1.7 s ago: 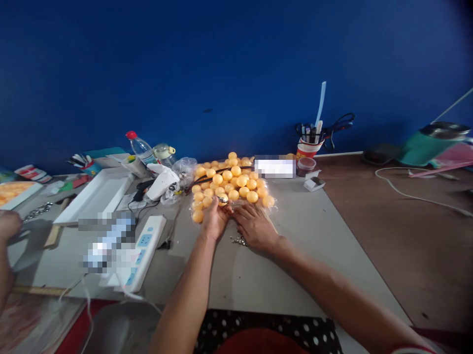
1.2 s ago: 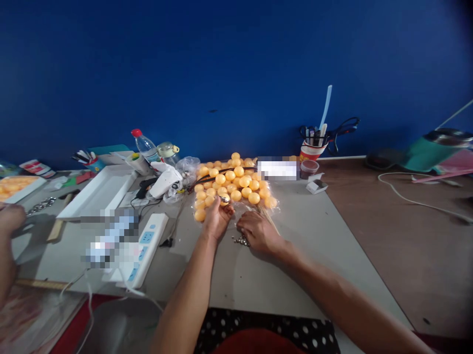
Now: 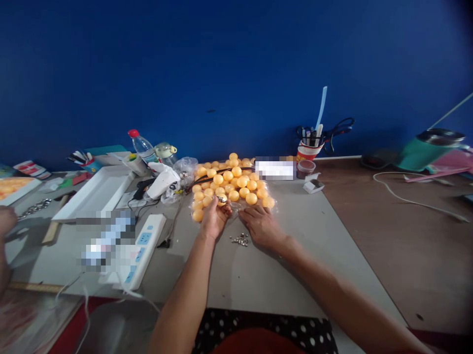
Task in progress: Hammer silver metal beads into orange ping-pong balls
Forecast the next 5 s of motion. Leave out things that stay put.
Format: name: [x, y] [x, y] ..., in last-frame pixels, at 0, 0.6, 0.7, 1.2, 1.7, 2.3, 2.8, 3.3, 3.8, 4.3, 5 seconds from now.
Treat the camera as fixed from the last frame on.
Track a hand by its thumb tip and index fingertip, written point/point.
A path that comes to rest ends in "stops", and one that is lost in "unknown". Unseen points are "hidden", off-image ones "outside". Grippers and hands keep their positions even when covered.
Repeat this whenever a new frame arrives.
left hand: [217, 193]/[224, 198] [217, 193]/[223, 198] [217, 193]/[223, 197] [215, 193]/[223, 199] [211, 194]/[225, 197] [217, 194]/[225, 199] [227, 203]/[224, 192] [230, 202]/[225, 193] [228, 200]/[225, 194] [220, 194]/[227, 195] [227, 203]/[227, 192]
right hand: [246, 222]/[238, 216] [246, 218]/[239, 214] [246, 220]/[238, 213] [248, 222]/[243, 227] [242, 230]/[240, 235] [242, 229]/[241, 235] [247, 230]/[243, 236] [242, 232]/[242, 238] [245, 223]/[241, 226] [246, 217]/[244, 220] [248, 214]/[244, 215]

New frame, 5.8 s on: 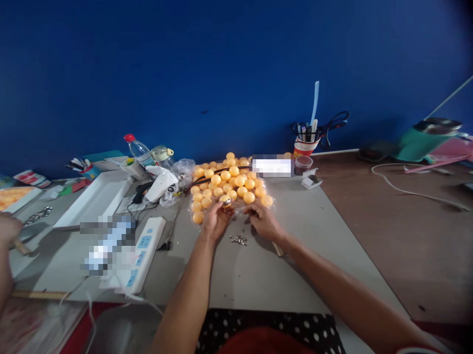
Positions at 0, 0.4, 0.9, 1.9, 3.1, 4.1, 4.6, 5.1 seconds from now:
orange ping-pong ball with silver beads: [225, 200] [225, 200] [226, 200] [226, 200] [231, 201] [237, 203] [241, 203] [241, 204]
left hand: [224, 201]/[225, 197] [224, 202]/[225, 198] [225, 201]/[225, 198] [225, 201]/[225, 198] [233, 205]/[230, 198] [237, 205]/[235, 200] [241, 208]/[239, 202] [243, 208]/[240, 203]
right hand: [252, 218]/[244, 215] [251, 222]/[245, 224] [244, 213]/[246, 214] stops

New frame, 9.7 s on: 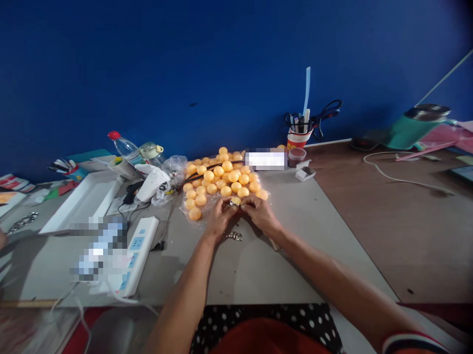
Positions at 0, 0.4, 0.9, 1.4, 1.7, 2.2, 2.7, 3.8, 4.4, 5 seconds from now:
orange ping-pong ball with silver beads: [235, 201] [236, 201] [236, 200] [237, 201] [236, 201] [236, 201] [236, 201] [218, 196] stops
small hammer with wooden handle: [275, 246] [275, 246] [275, 246] [275, 246] [275, 246] [275, 246] [275, 246] [275, 246] [267, 227] [250, 210]
left hand: [238, 205]/[235, 200] [239, 206]/[235, 200] [238, 205]/[236, 199] [238, 206]/[236, 199] [238, 204]/[239, 198] [237, 205]/[240, 197] [238, 206]/[241, 197] [221, 197]/[217, 191] stops
right hand: [242, 206]/[241, 208] [242, 206]/[241, 207] [240, 203]/[245, 201] [238, 204]/[243, 201] [241, 202]/[245, 200] [238, 206]/[237, 198] [237, 206]/[237, 198] [250, 210]/[252, 203] [253, 207]/[250, 194] [251, 197]/[245, 194]

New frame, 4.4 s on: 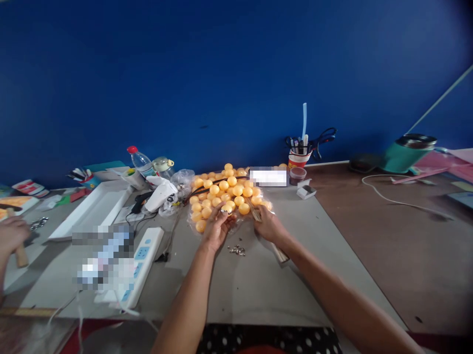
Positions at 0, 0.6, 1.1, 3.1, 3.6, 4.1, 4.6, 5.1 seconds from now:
orange ping-pong ball with silver beads: [227, 208] [227, 210] [222, 209] [217, 212] stops
small hammer with wooden handle: [271, 241] [258, 222] [249, 220] [242, 226] [240, 231] [243, 226] [242, 229] [243, 230]
right hand: [257, 222]/[254, 209] [256, 212]/[250, 208] [247, 221]/[245, 217] [246, 233]/[244, 231] stops

